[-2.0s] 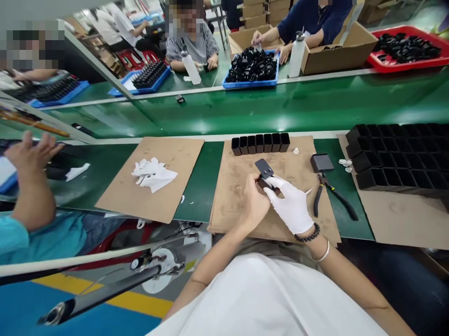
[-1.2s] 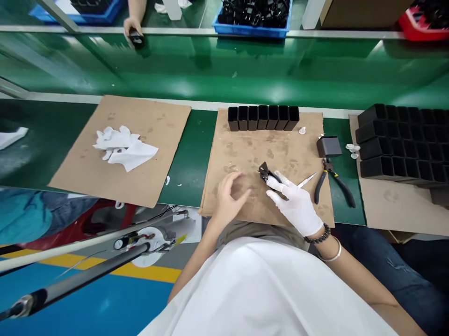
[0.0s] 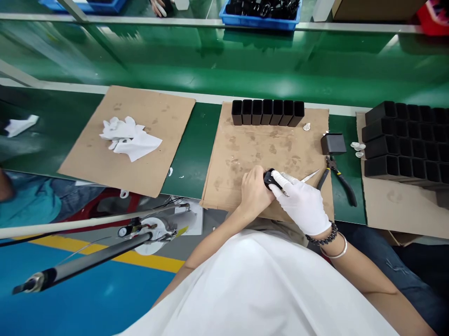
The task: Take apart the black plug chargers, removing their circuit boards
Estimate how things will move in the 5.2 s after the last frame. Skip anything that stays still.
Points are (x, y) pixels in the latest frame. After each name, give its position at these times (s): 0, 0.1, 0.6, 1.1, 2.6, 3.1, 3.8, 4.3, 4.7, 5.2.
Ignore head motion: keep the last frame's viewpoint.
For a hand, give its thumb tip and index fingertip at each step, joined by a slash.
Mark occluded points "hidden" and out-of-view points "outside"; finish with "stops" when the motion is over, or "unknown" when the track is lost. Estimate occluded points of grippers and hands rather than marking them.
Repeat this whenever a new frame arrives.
black plug charger: (270, 178) (267, 177) (253, 177) (242, 173) hidden (331, 57) (316, 72) stops
black plug charger: (333, 144) (333, 144) (333, 144) (333, 144) (333, 144) (333, 144) (332, 142) (288, 195) (291, 204) (275, 162)
left hand: (269, 182)/(266, 179) (271, 182)/(266, 179) (269, 184)/(266, 180) (272, 180)/(266, 180) (313, 180)/(293, 155) (268, 188)/(271, 182) (274, 188)/(274, 178) (292, 209)/(289, 176) (285, 195)/(298, 202) (256, 168)/(250, 160)
right hand: (274, 183)/(272, 174) (275, 181)/(274, 173) (268, 186)/(265, 183) (270, 180)/(267, 176) (311, 176)/(290, 176) (319, 73)/(332, 55) (315, 145)/(323, 135) (296, 205)/(294, 179) (298, 206)/(303, 206) (275, 166)/(271, 164)

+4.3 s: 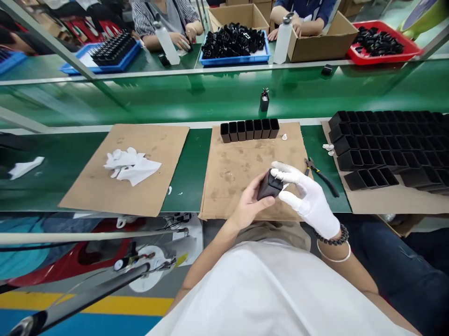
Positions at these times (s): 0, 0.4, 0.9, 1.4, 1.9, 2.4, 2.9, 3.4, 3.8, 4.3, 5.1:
black plug charger: (270, 186) (273, 193) (262, 167) (262, 168) (266, 163) (264, 164) (264, 161) (276, 152) (253, 172) (256, 175) (260, 178)
left hand: (274, 196)/(272, 174) (268, 186)/(283, 194) (246, 174)/(240, 169) (244, 179)/(241, 171) (244, 181)/(242, 172) (245, 180)/(243, 171) (246, 181)/(247, 176) (248, 181)/(250, 178) (244, 175)/(248, 166) (252, 177)/(252, 169) (252, 182)/(254, 172)
right hand: (277, 192)/(272, 173) (279, 193)/(282, 192) (262, 170)/(259, 170) (262, 170)/(260, 168) (265, 164)/(263, 161) (263, 168)/(262, 164) (268, 154)/(267, 159) (284, 151)/(271, 154) (258, 175)/(261, 171) (257, 180)/(258, 169) (258, 181)/(257, 181)

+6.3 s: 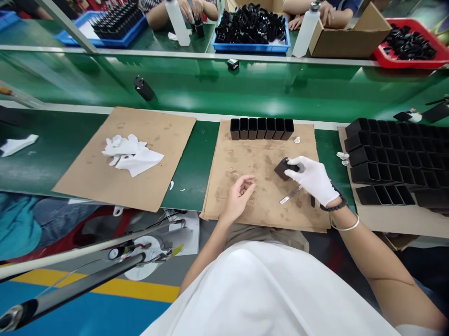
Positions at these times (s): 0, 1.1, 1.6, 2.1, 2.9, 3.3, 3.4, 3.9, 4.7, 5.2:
black plug charger: (285, 168) (290, 155) (281, 177) (279, 199) (291, 184) (292, 187) (293, 187) (293, 165) (294, 162) (294, 162)
circuit board with black plug cap: (412, 117) (412, 117) (412, 117) (412, 117) (412, 117) (412, 117) (412, 117) (412, 117) (412, 117) (296, 92)
left hand: (257, 185)/(254, 179) (257, 186)/(258, 184) (249, 177)/(253, 167) (265, 187)/(269, 187) (255, 171)/(259, 175) (297, 226)/(281, 163) (296, 222)/(282, 162) (250, 188)/(240, 166) (247, 189)/(243, 177) (240, 179)/(242, 173)
right hand: (285, 170)/(288, 165) (303, 159)/(289, 157) (298, 167)/(283, 166) (297, 186)/(280, 180) (305, 178)/(286, 178) (310, 185)/(296, 175) (310, 188)/(296, 174) (295, 169)/(293, 161) (308, 126)/(307, 121) (291, 99)/(293, 94)

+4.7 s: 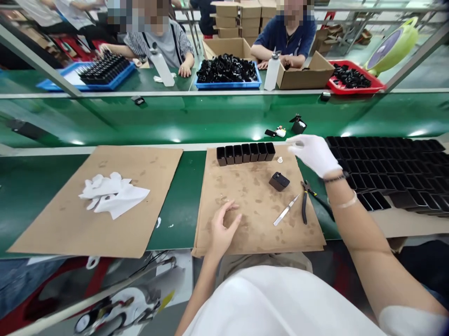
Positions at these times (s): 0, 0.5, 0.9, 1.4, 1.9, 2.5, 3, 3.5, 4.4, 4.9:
circuit board with black plug cap: (279, 133) (270, 124) (252, 212) (252, 213) (283, 204) (330, 183) (332, 198) (291, 201) (285, 199) (257, 203)
black charger shell: (221, 156) (221, 156) (221, 156) (233, 184) (240, 214) (281, 174) (278, 185) (263, 195) (265, 194) (255, 202)
left hand: (239, 215)/(234, 203) (229, 207)/(231, 199) (230, 167)/(213, 143) (244, 199)/(232, 174) (251, 228)/(236, 197) (291, 196)/(277, 159) (293, 204)/(278, 165) (278, 205)/(278, 173) (278, 201)/(277, 174) (263, 210)/(257, 194)
right hand: (285, 149)/(284, 144) (267, 127)/(268, 123) (256, 211)/(252, 201) (259, 213)/(255, 220) (294, 201)/(283, 192) (344, 176)/(334, 169) (317, 216)/(350, 186) (285, 214)/(303, 205) (281, 210)/(287, 204) (263, 214)/(253, 209)

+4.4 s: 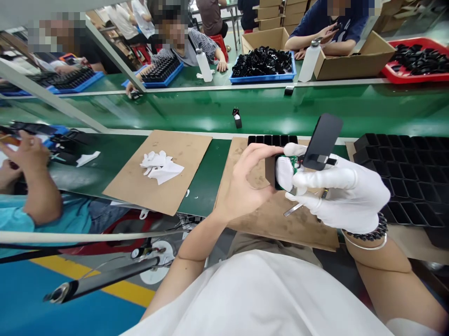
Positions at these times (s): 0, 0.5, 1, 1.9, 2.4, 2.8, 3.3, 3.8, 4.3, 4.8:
circuit board with black plug cap: (287, 174) (269, 188) (271, 206) (279, 206) hidden hidden hidden hidden hidden hidden
black charger shell: (272, 171) (268, 188) (269, 205) (276, 205) (277, 203) stops
left hand: (285, 181)/(286, 154) (275, 197)/(271, 181) (272, 217)/(278, 195) (283, 215)/(278, 199) (281, 210)/(278, 200) (276, 208)/(277, 203) (279, 214)/(274, 203) (268, 198)/(273, 192) (272, 197)/(279, 196) (256, 185)/(259, 185)
right hand: (285, 187)/(291, 182) (274, 200)/(265, 194) (285, 206)/(273, 195) (287, 212)/(282, 200) (278, 207)/(279, 200) (279, 205)/(277, 201) (281, 208)/(280, 200) (274, 210)/(272, 199) (274, 206)/(271, 200) (277, 207)/(275, 201)

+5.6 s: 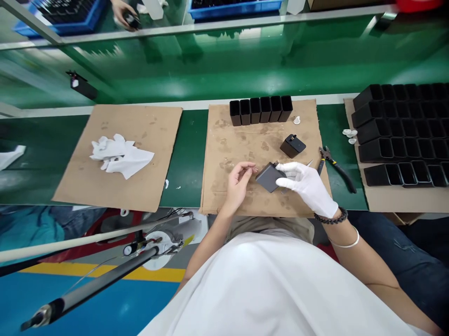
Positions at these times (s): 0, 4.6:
black charger shell: (269, 177) (216, 106)
left hand: (253, 167)/(254, 167) (322, 254)/(326, 258)
right hand: (275, 181)/(273, 170) (295, 157)/(298, 140)

